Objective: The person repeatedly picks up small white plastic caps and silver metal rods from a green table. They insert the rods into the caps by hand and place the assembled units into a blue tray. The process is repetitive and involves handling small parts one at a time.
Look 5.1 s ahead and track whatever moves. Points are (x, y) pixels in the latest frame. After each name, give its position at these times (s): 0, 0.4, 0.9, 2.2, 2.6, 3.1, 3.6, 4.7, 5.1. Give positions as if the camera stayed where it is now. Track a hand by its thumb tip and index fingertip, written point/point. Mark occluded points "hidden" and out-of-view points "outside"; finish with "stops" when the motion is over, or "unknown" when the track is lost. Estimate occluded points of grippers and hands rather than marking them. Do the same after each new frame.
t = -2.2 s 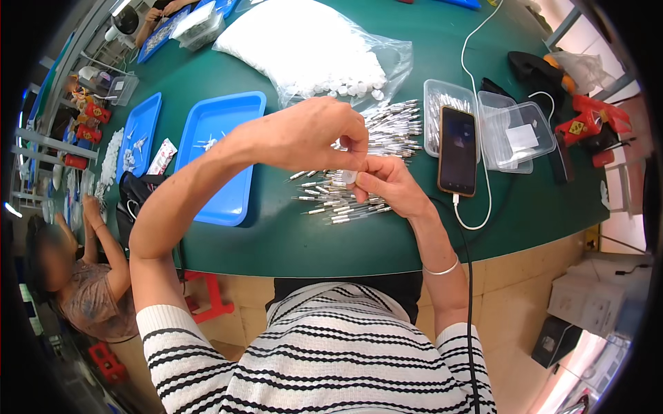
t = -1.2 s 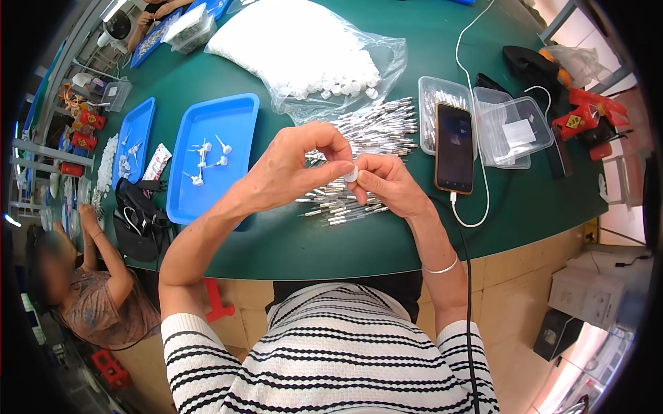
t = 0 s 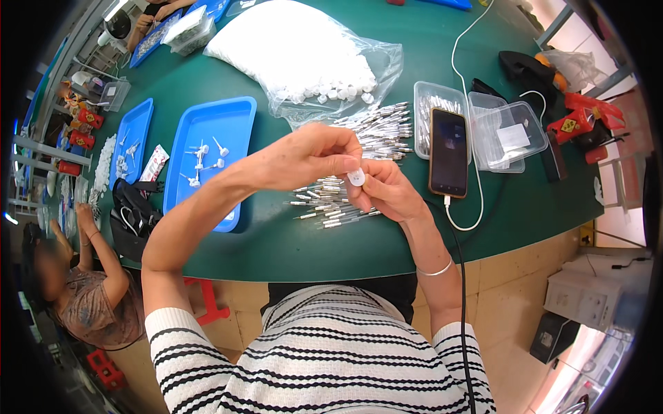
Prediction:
white plastic cap with metal rod attached: (356, 177) (353, 176) (341, 192) (217, 136) stops
thin silver metal rod: hidden hidden hidden (312, 152) (379, 141) (386, 137) (378, 145) (376, 149) (376, 150)
left hand: (357, 165)/(350, 169) (355, 161)/(344, 177) (338, 184)/(331, 189) (293, 165)/(292, 158) (329, 134)/(330, 128) (319, 101)/(311, 97) (349, 160)/(347, 146) (337, 157)/(346, 146) (338, 157)/(348, 149)
right hand: (363, 176)/(352, 191) (363, 176)/(353, 192) (349, 185)/(340, 194) (355, 158)/(348, 149) (364, 151)/(360, 147) (381, 139)/(376, 133) (370, 150)/(366, 142) (364, 152)/(366, 149) (362, 153)/(366, 150)

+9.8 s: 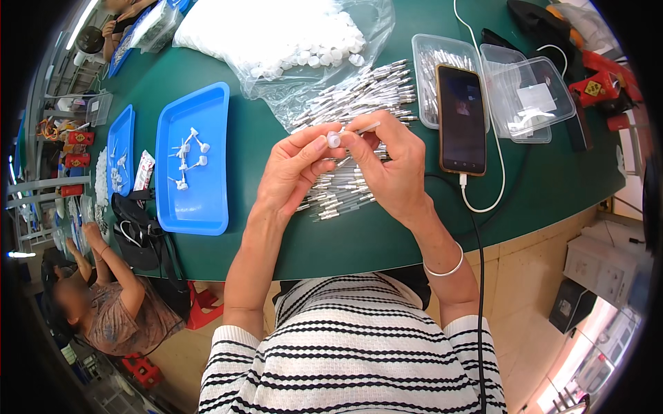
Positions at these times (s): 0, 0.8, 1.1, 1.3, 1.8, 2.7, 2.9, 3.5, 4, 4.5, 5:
white plastic cap: (334, 139) (332, 138) (330, 133) (330, 135) (329, 139) (333, 149) (330, 155) (331, 144) (334, 135) stops
thin silver metal rod: (359, 130) (358, 127) (359, 131) (353, 138) (337, 144) hidden hidden hidden hidden hidden hidden
right hand: (345, 137)/(353, 132) (343, 136)/(346, 131) (347, 137)/(346, 131) (347, 144)/(346, 139) (339, 147)/(347, 146) (338, 151)/(332, 153) (337, 156)/(329, 154) (339, 149)/(335, 148) (342, 143)/(341, 132) stops

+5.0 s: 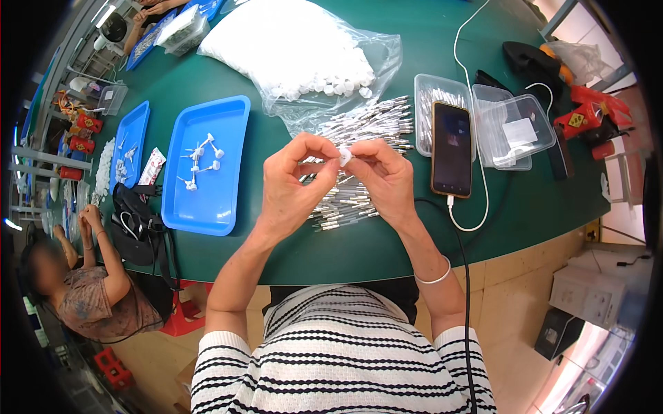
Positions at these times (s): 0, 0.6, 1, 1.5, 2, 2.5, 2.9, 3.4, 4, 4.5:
white plastic cap: (344, 154) (343, 157) (344, 160) (340, 167) (337, 172) (339, 168) (341, 170) (279, 156) (218, 178) (218, 178)
thin silver metal rod: hidden hidden hidden hidden hidden hidden hidden hidden (297, 176) (324, 170)
left hand: (335, 163)/(335, 153) (333, 165)/(331, 156) (332, 169)/(330, 158) (321, 161)/(331, 163) (321, 162)/(328, 164) (328, 167)/(333, 167) (322, 164)/(331, 171) (262, 156)/(267, 163) (278, 179)/(276, 174) (309, 181)/(306, 174)
right hand: (348, 163)/(348, 154) (347, 164)/(348, 154) (347, 168)/(348, 156) (344, 173)/(343, 162) (342, 179)/(341, 168) (343, 175)/(342, 164) (343, 177)/(342, 166) (352, 161)/(350, 143) (378, 139)/(374, 126) (333, 178)/(327, 158)

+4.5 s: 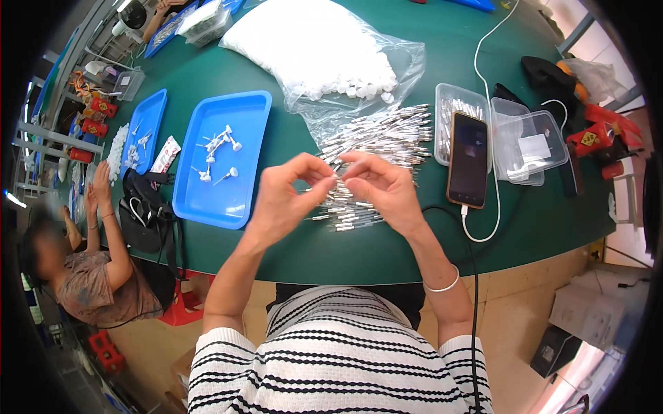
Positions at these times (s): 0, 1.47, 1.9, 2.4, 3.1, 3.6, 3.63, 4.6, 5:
white plastic cap: hidden (332, 104) (365, 151) (358, 153) (362, 152) (362, 152) (362, 152) (359, 159) (358, 162)
thin silver metal rod: (344, 171) (414, 141) (400, 146) (401, 149) (392, 152) (388, 154) (389, 154) (415, 146) (404, 151)
left hand: (328, 181)/(325, 173) (334, 111)/(332, 101) (360, 155)/(368, 140) (348, 149)/(361, 142) (360, 160)/(364, 154) (360, 159)/(362, 156) (360, 158)/(362, 157) (341, 150)/(347, 153) (354, 162)/(364, 149)
right hand: (353, 180)/(348, 159) (398, 145)/(395, 139) (394, 150)/(390, 142) (394, 151)/(390, 145) (381, 157)/(380, 146) (379, 158)/(377, 148) (379, 158)/(378, 148) (401, 148)/(399, 142) (394, 153)/(390, 149)

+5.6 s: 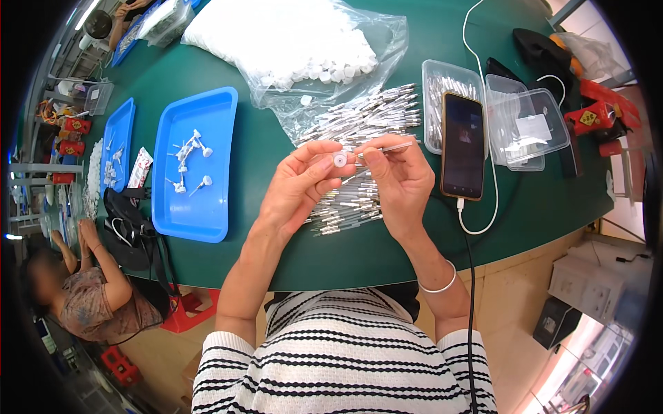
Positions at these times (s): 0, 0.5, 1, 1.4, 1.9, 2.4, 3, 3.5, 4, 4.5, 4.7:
thin silver metal rod: (385, 149) (379, 154) (376, 155) (374, 156) (373, 157) (371, 158) stops
right hand: (369, 154)/(370, 149) (361, 157)/(367, 153) (358, 159)/(365, 153) (357, 158)/(364, 153) stops

